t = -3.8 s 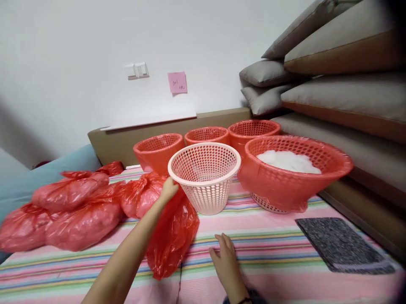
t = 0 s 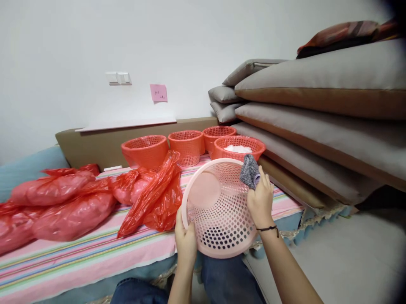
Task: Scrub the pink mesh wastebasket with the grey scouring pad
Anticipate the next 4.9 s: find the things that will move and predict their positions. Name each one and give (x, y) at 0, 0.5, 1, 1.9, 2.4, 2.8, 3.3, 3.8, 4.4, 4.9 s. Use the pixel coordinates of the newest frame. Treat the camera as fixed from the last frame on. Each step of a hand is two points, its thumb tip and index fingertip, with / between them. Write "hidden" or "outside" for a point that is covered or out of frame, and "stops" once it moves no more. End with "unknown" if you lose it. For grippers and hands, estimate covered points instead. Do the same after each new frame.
pink mesh wastebasket: (220, 208) (228, 213) (222, 214) (221, 216) (214, 212) (216, 202) (205, 191) (208, 192) (202, 181) (210, 191)
grey scouring pad: (250, 171) (213, 174) (272, 221) (259, 196) (249, 187) (223, 158) (241, 172) (225, 159) (223, 217) (232, 159)
left hand: (191, 219)/(183, 202) (194, 221)/(190, 203) (188, 224)/(180, 209) (191, 229)/(183, 217) (207, 173)/(210, 166) (203, 163)/(206, 158) (184, 159)/(188, 158) (185, 160)/(189, 158) (178, 160)/(179, 157) (186, 162)/(190, 158)
right hand: (251, 188)/(255, 162) (217, 190)/(199, 177) (262, 210)/(263, 206) (256, 211)/(267, 188) (252, 208)/(254, 181) (223, 172)/(214, 149) (246, 184)/(240, 165) (235, 173)/(221, 158) (225, 238)/(207, 213) (231, 171)/(221, 153)

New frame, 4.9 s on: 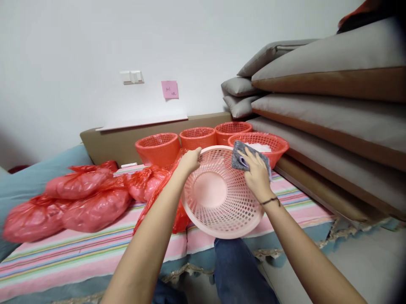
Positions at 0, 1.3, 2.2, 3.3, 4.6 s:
pink mesh wastebasket: (223, 192) (212, 176) (214, 175) (219, 192) (218, 179)
grey scouring pad: (250, 160) (233, 217) (231, 206) (234, 157) (230, 220)
left hand: (197, 162)/(202, 157) (183, 164)/(184, 160) (184, 170)/(179, 163) (197, 158)/(202, 151) (193, 154)/(196, 149)
right hand: (249, 173)/(237, 152) (238, 238)/(213, 210) (226, 214)/(208, 203) (246, 170)/(228, 155) (225, 235)/(216, 210)

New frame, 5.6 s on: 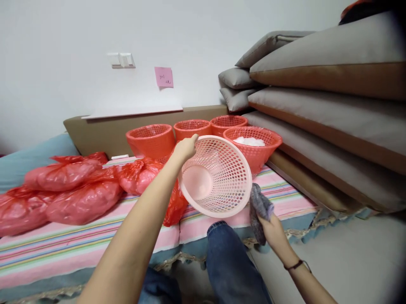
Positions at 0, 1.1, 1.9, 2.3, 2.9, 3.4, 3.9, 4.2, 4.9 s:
pink mesh wastebasket: (214, 176) (216, 182) (211, 170) (212, 170) (212, 172) (216, 181) (220, 189) (220, 186) (220, 193)
grey scouring pad: (259, 212) (249, 174) (216, 221) (226, 210) (231, 215) (234, 180) (237, 150) (250, 167) (236, 155)
left hand: (193, 147)/(197, 141) (199, 149)/(205, 144) (184, 148)/(189, 141) (184, 149)/(187, 143) (187, 150)/(191, 142) (194, 151)/(200, 140) (204, 152)/(211, 142) (203, 150)/(212, 141) (208, 153)/(213, 147)
right hand: (257, 210)/(254, 197) (253, 193)/(249, 167) (217, 238)/(198, 219) (219, 222)/(216, 197) (229, 232)/(217, 209) unknown

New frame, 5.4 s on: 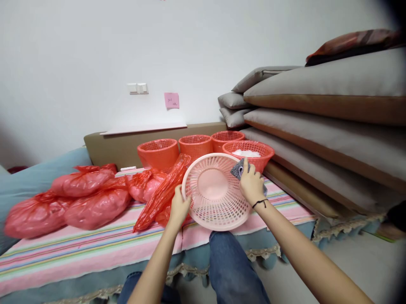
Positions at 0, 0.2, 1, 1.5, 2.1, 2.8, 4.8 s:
pink mesh wastebasket: (218, 192) (219, 196) (223, 208) (221, 205) (224, 210) stops
grey scouring pad: (244, 172) (247, 178) (217, 178) (253, 187) (243, 178) (206, 184) (251, 189)
left hand: (190, 196)/(187, 186) (198, 216)/(192, 203) (189, 214)/(188, 193) (200, 226)/(188, 210) (195, 224)/(192, 202) (193, 217)/(191, 197) (201, 245)/(209, 233)
right hand: (247, 175)/(246, 159) (247, 183)/(249, 164) (222, 193)/(200, 176) (251, 204)/(252, 177) (234, 195)/(231, 171) (212, 198)/(190, 183) (248, 203)/(254, 181)

